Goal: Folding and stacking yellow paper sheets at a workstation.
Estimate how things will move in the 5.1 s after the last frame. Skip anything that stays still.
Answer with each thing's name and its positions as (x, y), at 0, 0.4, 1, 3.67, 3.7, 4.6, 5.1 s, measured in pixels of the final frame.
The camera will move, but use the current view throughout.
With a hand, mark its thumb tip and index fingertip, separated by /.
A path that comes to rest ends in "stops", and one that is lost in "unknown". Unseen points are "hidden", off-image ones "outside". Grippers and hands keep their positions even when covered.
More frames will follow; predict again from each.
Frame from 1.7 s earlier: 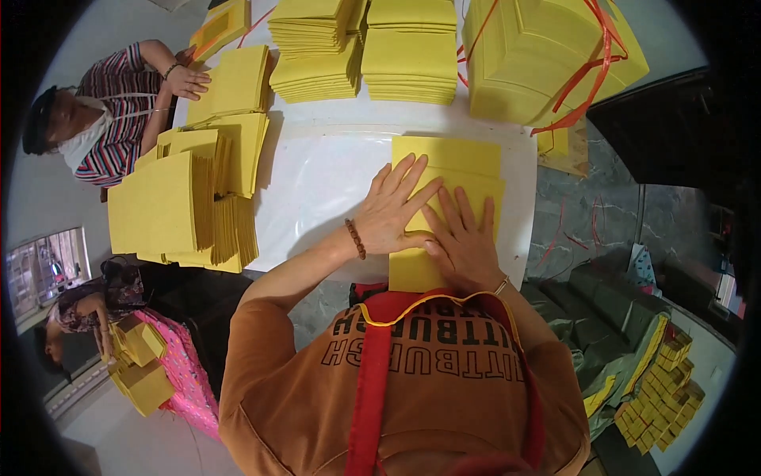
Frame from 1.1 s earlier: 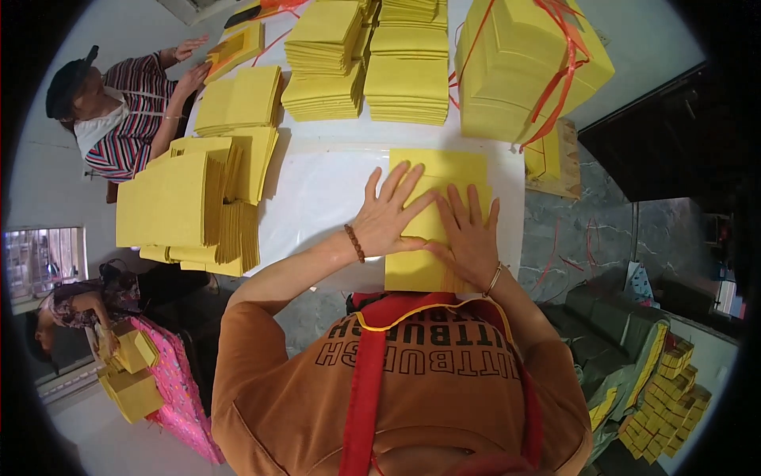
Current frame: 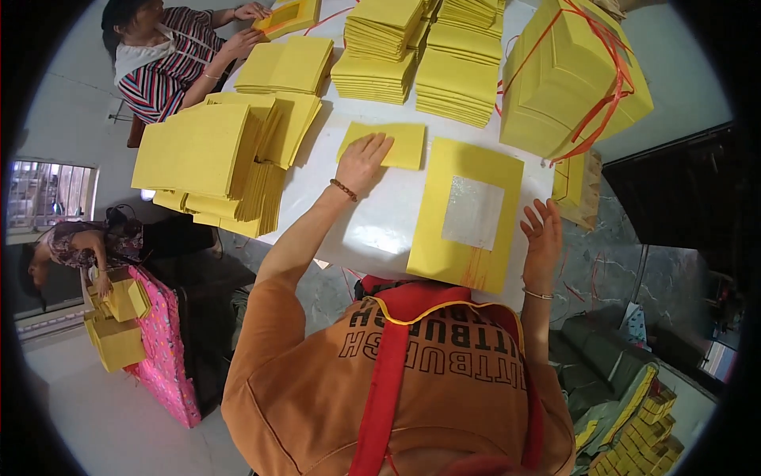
left hand: (375, 159)/(386, 137) (392, 182)/(387, 153) (404, 187)/(410, 175) (442, 282)/(462, 260) (439, 282)/(462, 260) (439, 257)/(454, 223) (420, 242)/(442, 230)
right hand: (551, 220)/(548, 199) (541, 216)/(542, 201) (523, 223)/(527, 204) (492, 244)/(487, 217) (493, 244)/(487, 219) (489, 248)/(491, 219) (495, 251)/(497, 240)

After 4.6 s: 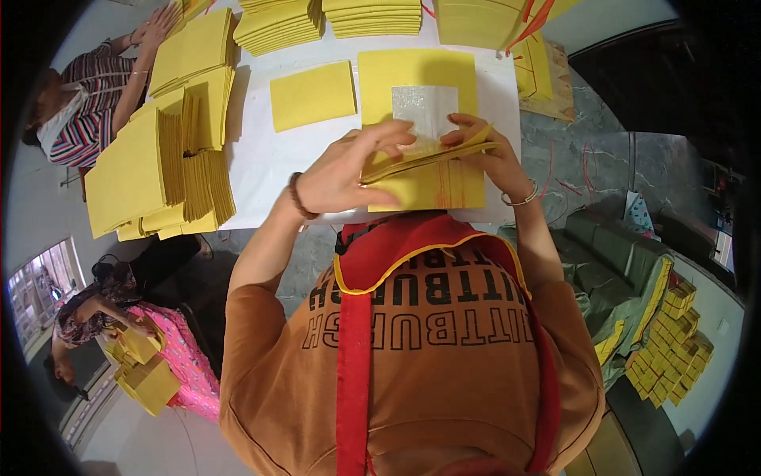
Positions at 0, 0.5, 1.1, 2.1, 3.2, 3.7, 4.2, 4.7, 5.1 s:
yellow paper sheet with silver foil: (422, 126) (423, 139) (422, 116) (420, 115) (418, 114) (408, 114) (303, 87) (310, 93) (311, 92)
left hand: (397, 185)/(403, 141) (375, 173)/(395, 153) (386, 138)/(376, 113) (439, 153)/(447, 106) (409, 154)/(411, 105) (417, 143)/(435, 110) (312, 105)/(321, 77) (319, 121)/(335, 90) (336, 118)/(333, 91)
right hand: (459, 158)/(452, 125) (466, 160)/(464, 147) (465, 138)/(461, 119) (459, 135)/(461, 112) (422, 153)/(432, 104) (467, 131)/(460, 89) (504, 120)/(502, 95) (497, 127)/(492, 109) (488, 130)/(486, 108)

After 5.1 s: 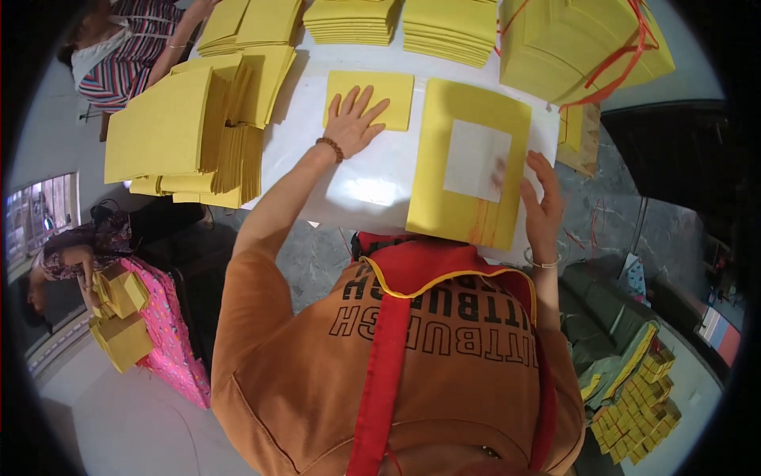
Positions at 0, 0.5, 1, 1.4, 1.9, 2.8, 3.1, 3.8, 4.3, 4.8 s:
left hand: (382, 128)/(386, 101) (439, 209)/(457, 193) (451, 202)/(451, 200) (441, 194)/(441, 196) (436, 201)/(453, 185) (433, 164)/(429, 162) (432, 154)/(424, 146) (448, 150)/(445, 118) (472, 181)/(484, 139) (463, 194)/(487, 162)
right hand: (528, 180)/(532, 159) (490, 198)/(487, 186) (525, 181)/(496, 174) (524, 180)/(495, 173) (498, 197)/(496, 174) (504, 181)/(503, 166) (502, 176)/(510, 157) (500, 170)/(508, 154) (478, 201)/(495, 168) (477, 224)/(485, 179)

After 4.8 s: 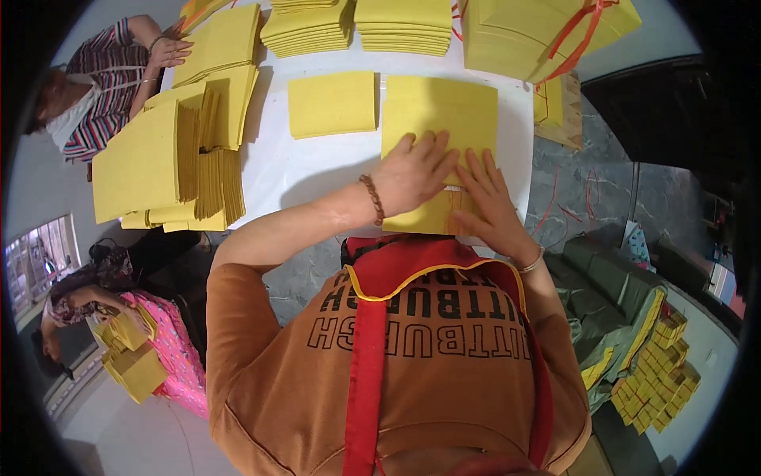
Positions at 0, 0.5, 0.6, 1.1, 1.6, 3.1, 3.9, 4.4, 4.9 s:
yellow paper sheet with silver foil: (439, 146) (438, 143) (439, 139) (328, 97) (336, 106) (332, 101) stops
yellow paper sheet with silver foil: hidden hidden hidden (443, 152) (443, 152) (441, 148) (441, 148) (440, 150) (441, 170)
left hand: (438, 186)/(458, 151) (444, 177)/(459, 148) (441, 171)/(456, 141) (328, 117)/(336, 90) (339, 135)/(346, 108) (422, 191)/(421, 191) (419, 186)/(421, 190) (417, 180)/(420, 180) (391, 199)/(415, 185)
right hand: (456, 215)/(459, 168) (492, 188)/(485, 164) (507, 175)/(502, 153) (499, 177)/(496, 161) (498, 180)/(496, 163) (498, 153)/(471, 147) (498, 152)/(471, 148) (478, 176)/(470, 153) (471, 203)/(463, 184)

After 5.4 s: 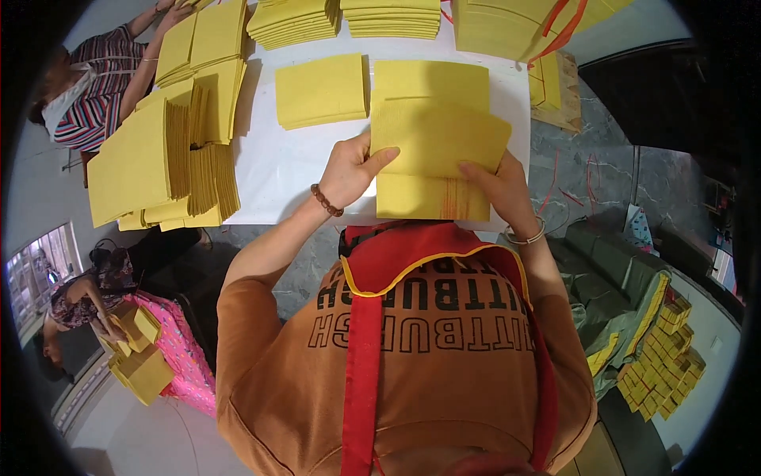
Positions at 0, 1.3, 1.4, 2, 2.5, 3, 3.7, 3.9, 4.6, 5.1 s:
yellow paper sheet with silver foil: (438, 138) (432, 130) (430, 130) (428, 127) (315, 69) (318, 90) stops
left hand: (393, 154)/(397, 144) (446, 160)/(454, 118) (444, 161)/(453, 119) (432, 172)/(449, 137) (318, 94)/(332, 61) (321, 113)/(335, 83) (321, 119)/(335, 84) (323, 123)/(336, 82) (409, 195)/(410, 182) (399, 166)/(399, 171)
right hand: (462, 167)/(461, 146) (462, 147)/(473, 120) (462, 154)/(478, 122) (456, 197)/(460, 148) (532, 145)/(517, 125) (523, 145)/(504, 134) (488, 161)/(486, 139) (474, 166)/(468, 146) (501, 142)/(472, 130) (501, 141)/(474, 130)

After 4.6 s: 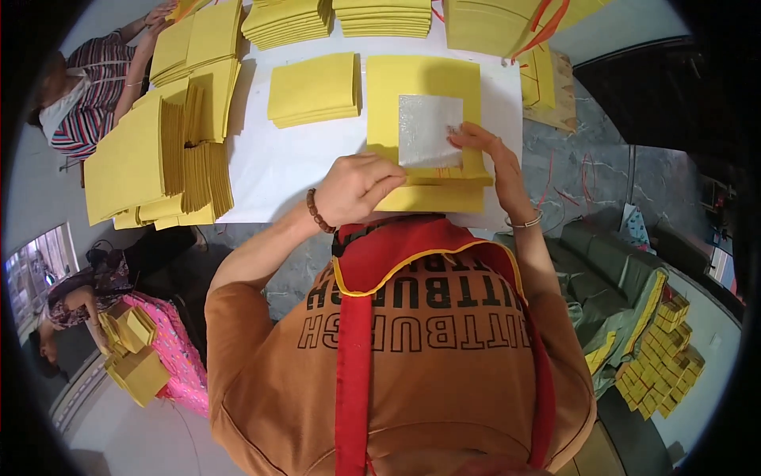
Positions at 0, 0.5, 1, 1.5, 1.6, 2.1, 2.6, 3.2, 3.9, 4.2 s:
yellow paper sheet with silver foil: (427, 131) (427, 128) (426, 124) (426, 133) (427, 143) (430, 127) (425, 126) (424, 130) (429, 130) (426, 103)
left hand: (400, 191)/(401, 179) (390, 163)/(391, 168) (389, 155)/(393, 160) (376, 169)/(401, 150) (377, 175)/(398, 159) (386, 133)/(384, 133) (383, 131)/(375, 130) (432, 161)/(439, 119) (422, 169)/(438, 128) (406, 127)/(427, 94)
right hand: (492, 138)/(464, 127) (492, 138)/(466, 128) (474, 153)/(465, 130) (463, 168)/(458, 151) (462, 180)/(455, 162) (464, 147)/(466, 124) (458, 143)/(467, 115) (456, 146)/(473, 115) (442, 158)/(448, 118) (535, 130)/(522, 111)

